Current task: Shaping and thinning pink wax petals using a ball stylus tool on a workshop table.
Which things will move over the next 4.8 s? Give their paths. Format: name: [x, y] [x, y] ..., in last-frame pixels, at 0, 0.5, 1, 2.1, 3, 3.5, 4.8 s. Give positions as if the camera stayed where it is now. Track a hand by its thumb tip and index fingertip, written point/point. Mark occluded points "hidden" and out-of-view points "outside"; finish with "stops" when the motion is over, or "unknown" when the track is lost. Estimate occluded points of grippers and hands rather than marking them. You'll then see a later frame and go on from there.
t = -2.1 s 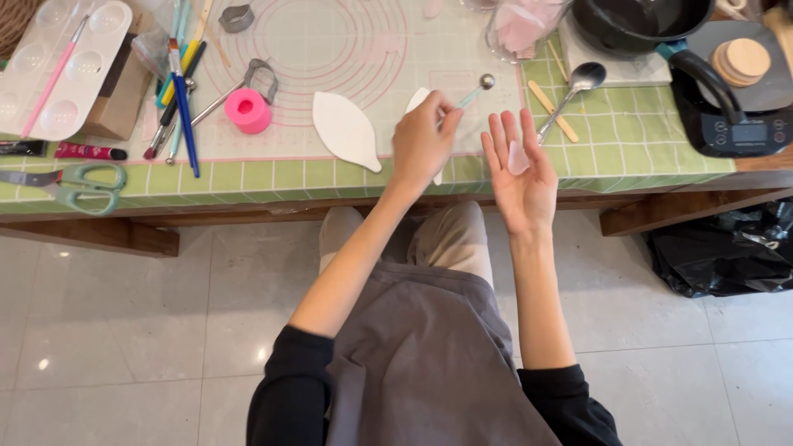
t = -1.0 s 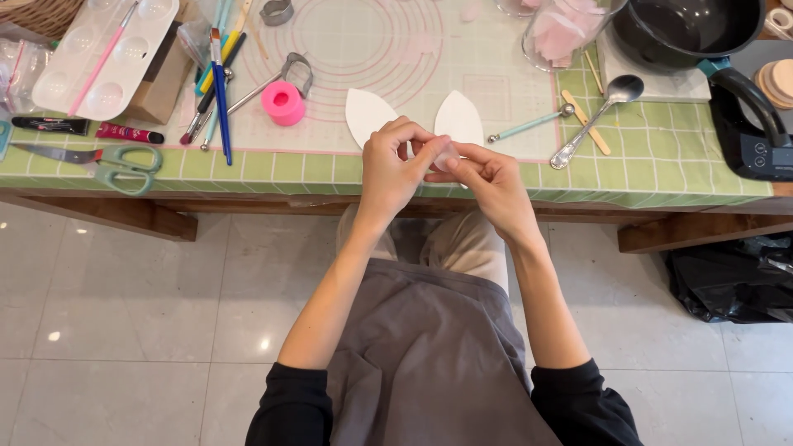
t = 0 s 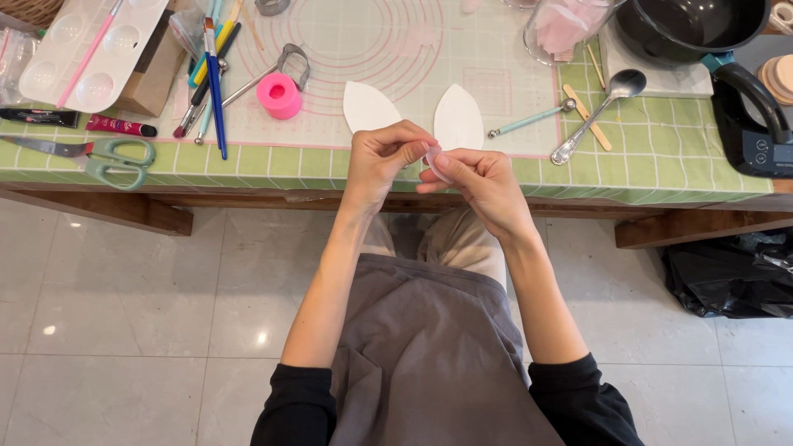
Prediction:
pink wax petal: [435, 160] [440, 162] [451, 140] hidden outside stops
left hand: [426, 146]/[430, 144] [426, 143]/[432, 139] [439, 146]/[441, 135] outside outside outside [412, 17]/[412, 13]
right hand: [444, 159]/[427, 162] [454, 152]/[429, 153] [456, 145]/[452, 129] [489, 119]/[489, 114] stops

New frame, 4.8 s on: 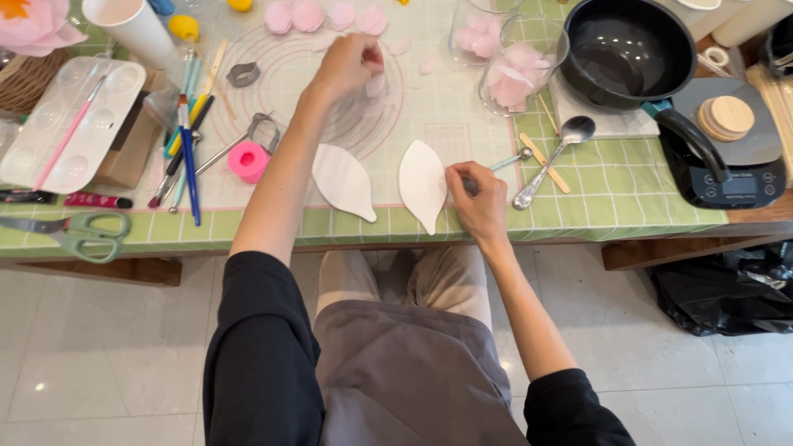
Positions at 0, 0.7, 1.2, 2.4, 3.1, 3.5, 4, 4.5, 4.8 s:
pink wax petal: [375, 84] [427, 215] [429, 217] [426, 213] hidden hidden hidden hidden hidden
white leaf-shaped veiner mold, top half: [343, 181] [343, 181] [343, 181] [344, 171] [425, 180] stops
left hand: [376, 74]/[376, 71] [432, 204]/[434, 182] [433, 204]/[434, 181] [336, 171]/[321, 152] [411, 178]/[403, 162] [413, 183]/[400, 154] [423, 232]/[425, 224] [427, 225]/[424, 217] [424, 214]/[422, 206]
right hand: [451, 172]/[452, 168] [446, 235]/[443, 217] [441, 241]/[434, 230] [437, 238]/[435, 229] [441, 189]/[448, 179] [440, 190]/[450, 181] [439, 218]/[432, 205] [440, 219]/[435, 205] [440, 213]/[439, 198]

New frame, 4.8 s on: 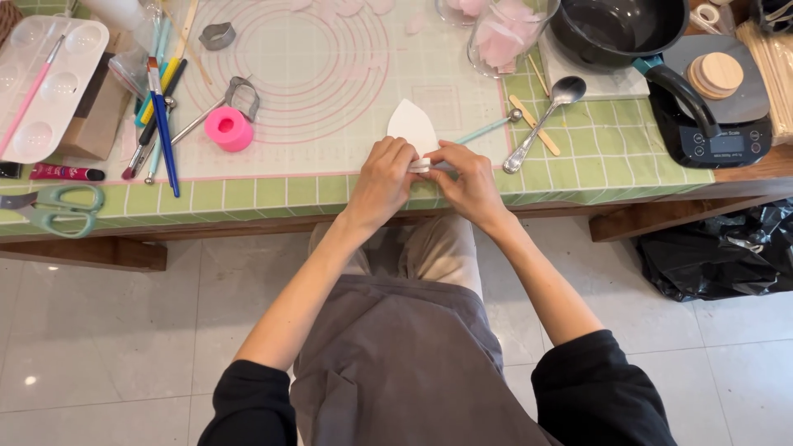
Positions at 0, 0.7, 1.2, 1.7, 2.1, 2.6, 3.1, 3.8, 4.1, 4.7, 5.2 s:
left hand: [414, 173]/[412, 163] [427, 179]/[416, 158] [427, 163]/[416, 158] [431, 178]/[417, 152] [413, 159]/[413, 149] [416, 166]/[413, 151] [415, 163]/[413, 145] [408, 150]/[410, 150] [405, 156]/[406, 152] [417, 155]/[414, 152] [425, 182]/[416, 164]
right hand: [430, 172]/[428, 155] [435, 167]/[428, 154] [429, 170]/[428, 155] [431, 163]/[430, 150] [425, 176]/[426, 141] [440, 157]/[429, 145] [442, 157]/[429, 145] [440, 155]/[428, 143] [434, 163]/[430, 146] [438, 162]/[431, 135] [429, 171]/[433, 148]

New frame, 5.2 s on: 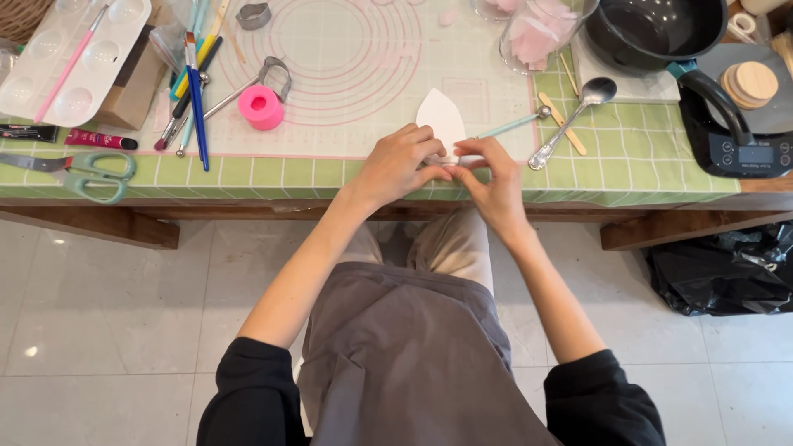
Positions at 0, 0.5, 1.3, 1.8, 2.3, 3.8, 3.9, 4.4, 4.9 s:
teal ball stylus with steel ends: [508, 126] [508, 126] [508, 126] [508, 126] [508, 126] [521, 192] [512, 191] [508, 183] [502, 185]
pink wax petal: hidden hidden [446, 150] [441, 146] [436, 146] [532, 178] [529, 177] [524, 177] [521, 179]
white leaf-shaped veiner mold, top half: [441, 124] [447, 127] [346, 127] [348, 136] stops
left hand: [447, 177]/[439, 159] [442, 171]/[433, 157] [391, 155]/[382, 146] [435, 161]/[437, 141] [435, 150]/[433, 143] [510, 199]/[505, 188] [501, 198]/[494, 192] [499, 191]/[492, 190] [492, 194]/[484, 191]
right hand: [452, 167]/[458, 144] [462, 163]/[449, 170] [456, 174]/[448, 165] [449, 158]/[445, 153] [449, 171]/[446, 162] [603, 160]/[548, 120] [599, 159]/[544, 119] [560, 151]/[546, 119] [528, 191]/[537, 117]

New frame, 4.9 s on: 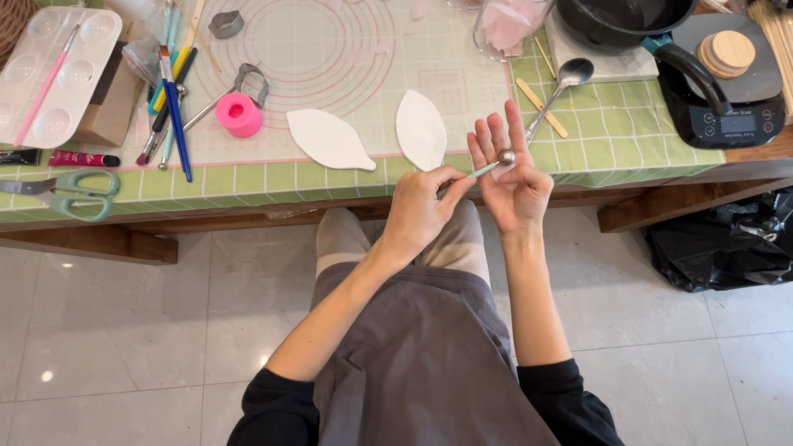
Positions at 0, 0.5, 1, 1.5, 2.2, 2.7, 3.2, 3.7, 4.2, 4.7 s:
teal ball stylus with steel ends: [478, 172] [469, 170] [441, 141] [451, 148] [469, 168] [465, 189] [459, 177] [466, 184] [487, 94] [483, 106]
pink wax petal: [503, 166] [498, 163] [478, 166] [473, 166] [498, 183] [502, 183] [496, 181] [499, 181] [531, 178] [529, 169]
left hand: [470, 182]/[463, 181] [464, 180]/[456, 174] [458, 153]/[453, 145] [463, 152]/[452, 151] [477, 178]/[455, 163] [463, 196]/[446, 199] [453, 183]/[444, 186] [463, 190]/[442, 202] [486, 102]/[477, 97] [530, 162]/[519, 159]
right hand: [507, 177]/[509, 102] [490, 171]/[495, 104] [473, 179]/[478, 112] [473, 170]/[476, 111] [555, 148]/[498, 110] [561, 142]/[511, 109] [545, 138]/[485, 114] [537, 141]/[497, 122] [585, 147]/[557, 109] [585, 142]/[562, 96]

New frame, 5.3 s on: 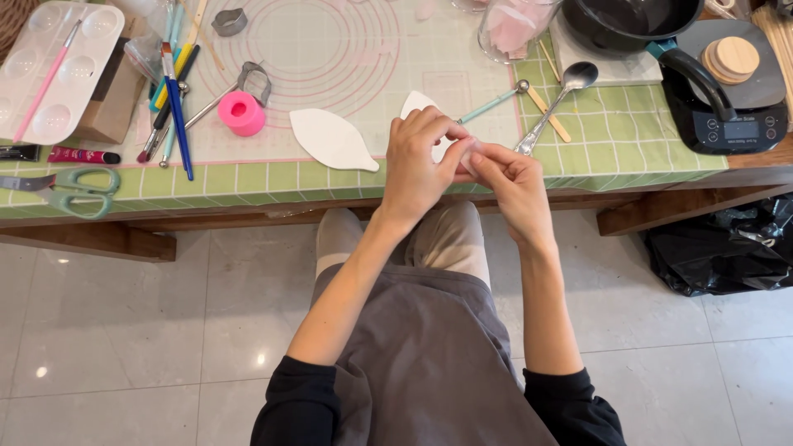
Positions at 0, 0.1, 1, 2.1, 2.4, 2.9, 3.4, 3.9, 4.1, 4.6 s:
pink wax petal: [470, 159] [466, 157] [441, 176] [434, 171] [454, 149] [455, 141] [387, 120] hidden hidden hidden
left hand: [471, 142]/[463, 140] [460, 149]/[456, 136] [431, 162]/[438, 154] [430, 159]/[437, 146] [446, 159]/[445, 149] [450, 154]/[439, 149] [390, 115]/[390, 120] [312, 30]/[298, 20] [340, 63]/[345, 55] [356, 70]/[362, 62]
right hand: [475, 158]/[462, 146] [477, 162]/[461, 157] [448, 172]/[435, 181] [441, 173]/[432, 171] [455, 156]/[449, 143] [458, 154]/[453, 148] [451, 144]/[453, 128] [449, 145]/[448, 137] [445, 146]/[445, 138] [443, 149]/[443, 142]

